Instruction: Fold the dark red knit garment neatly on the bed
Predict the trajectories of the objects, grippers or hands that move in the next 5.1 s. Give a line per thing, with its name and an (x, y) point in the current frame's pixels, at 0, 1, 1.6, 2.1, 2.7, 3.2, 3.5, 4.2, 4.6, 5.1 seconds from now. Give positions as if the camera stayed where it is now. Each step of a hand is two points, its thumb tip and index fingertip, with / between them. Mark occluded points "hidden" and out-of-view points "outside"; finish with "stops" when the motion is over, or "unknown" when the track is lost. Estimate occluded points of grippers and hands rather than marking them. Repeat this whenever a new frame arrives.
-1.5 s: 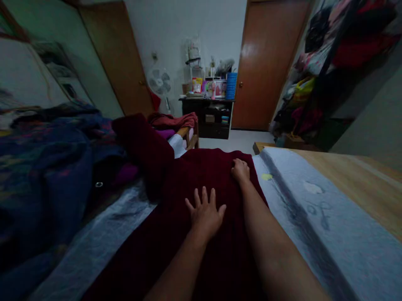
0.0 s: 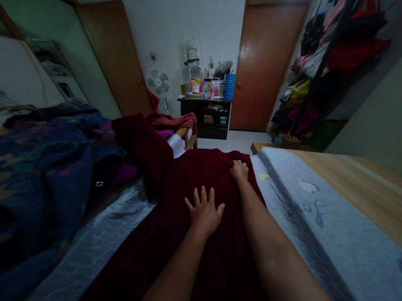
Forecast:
right hand: (234, 167)/(232, 166) (227, 165)/(230, 161) (234, 163)/(236, 157) (229, 164)/(233, 161) (227, 164)/(230, 162) (226, 165)/(230, 163) (226, 166)/(231, 166) (232, 158)/(231, 161) (231, 163)/(232, 162) (240, 165)/(234, 165)

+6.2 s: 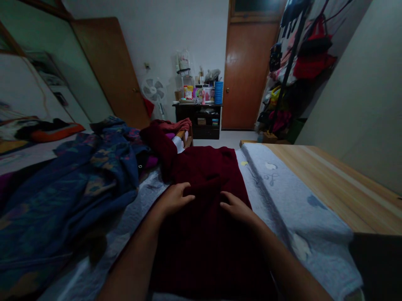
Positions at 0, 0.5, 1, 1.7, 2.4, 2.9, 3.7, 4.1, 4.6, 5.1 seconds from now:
dark red knit garment: (198, 197) (197, 199) (199, 199) (201, 198) (205, 188) (200, 186) (201, 185) (203, 187) (205, 189) (207, 188)
left hand: (194, 197)/(195, 193) (238, 239)/(245, 227) (215, 214)/(205, 202) (216, 201)/(213, 192) (221, 183)/(217, 181) (215, 179)/(213, 187) (218, 180)/(214, 177) (221, 186)/(214, 176) (222, 163)/(223, 165) (228, 167)/(223, 164)
right hand: (221, 203)/(219, 191) (239, 207)/(239, 202) (239, 216)/(237, 202) (242, 215)/(241, 202) (225, 155)/(225, 155) (224, 152)/(224, 153) (226, 156)/(228, 159) (228, 166)/(227, 166) (231, 170)/(229, 166) (233, 180)/(232, 177)

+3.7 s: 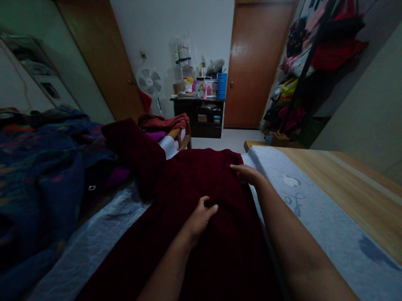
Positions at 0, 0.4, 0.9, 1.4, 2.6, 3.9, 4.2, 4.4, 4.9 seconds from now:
dark red knit garment: (195, 209) (197, 217) (201, 223) (205, 217) (205, 216) (199, 213) (198, 210) stops
left hand: (219, 205)/(212, 197) (222, 217)/(214, 197) (225, 177)/(226, 178) (232, 181)/(226, 175) (234, 173)/(232, 164) (220, 208)/(214, 199) (221, 222)/(210, 199) (219, 228)/(223, 200) (227, 251)/(237, 217)
right hand: (230, 166)/(232, 170) (233, 183)/(232, 181) (239, 193)/(235, 185) (242, 209)/(240, 201) (255, 278)/(244, 244) (235, 167)/(230, 159) (233, 163)/(230, 156) (229, 163)/(229, 162) (230, 165)/(228, 160)

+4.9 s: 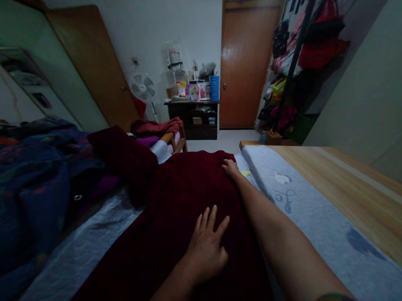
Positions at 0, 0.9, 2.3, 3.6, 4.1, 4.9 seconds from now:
dark red knit garment: (189, 212) (188, 215) (178, 256) (168, 292) (175, 268) (175, 275)
left hand: (219, 252)/(229, 217) (227, 254)/(230, 221) (212, 296)/(216, 269) outside (206, 288)/(195, 251) unknown
right hand: (223, 165)/(221, 161) (215, 172)/(218, 164) outside/(244, 274) outside outside outside

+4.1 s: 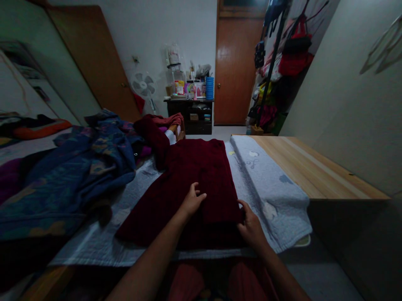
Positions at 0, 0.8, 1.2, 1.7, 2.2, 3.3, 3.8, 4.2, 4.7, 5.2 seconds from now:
right hand: (241, 224)/(236, 200) (241, 226)/(228, 206) (242, 228)/(228, 211) (240, 230)/(228, 209) (240, 205)/(233, 199) (224, 207)/(225, 187) (221, 202)/(217, 194) (216, 212)/(211, 204) (203, 219)/(205, 210) (202, 204)/(210, 195)

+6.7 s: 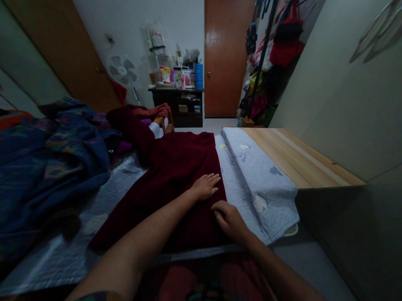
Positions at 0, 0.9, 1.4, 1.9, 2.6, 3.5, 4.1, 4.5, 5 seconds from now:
left hand: (218, 190)/(221, 179) (213, 212)/(216, 194) (186, 206)/(190, 191) (144, 203)/(153, 185) (191, 205)/(203, 200) (189, 199)/(191, 187) (202, 211)/(206, 195) (209, 190)/(212, 184) (210, 161)/(209, 152)
right hand: (217, 211)/(209, 209) (219, 224)/(216, 203) (218, 226)/(213, 220) (193, 214)/(191, 196) (215, 184)/(212, 181) (212, 194)/(215, 179) (217, 187)/(218, 178) (212, 162)/(214, 160) (209, 151)/(209, 149)

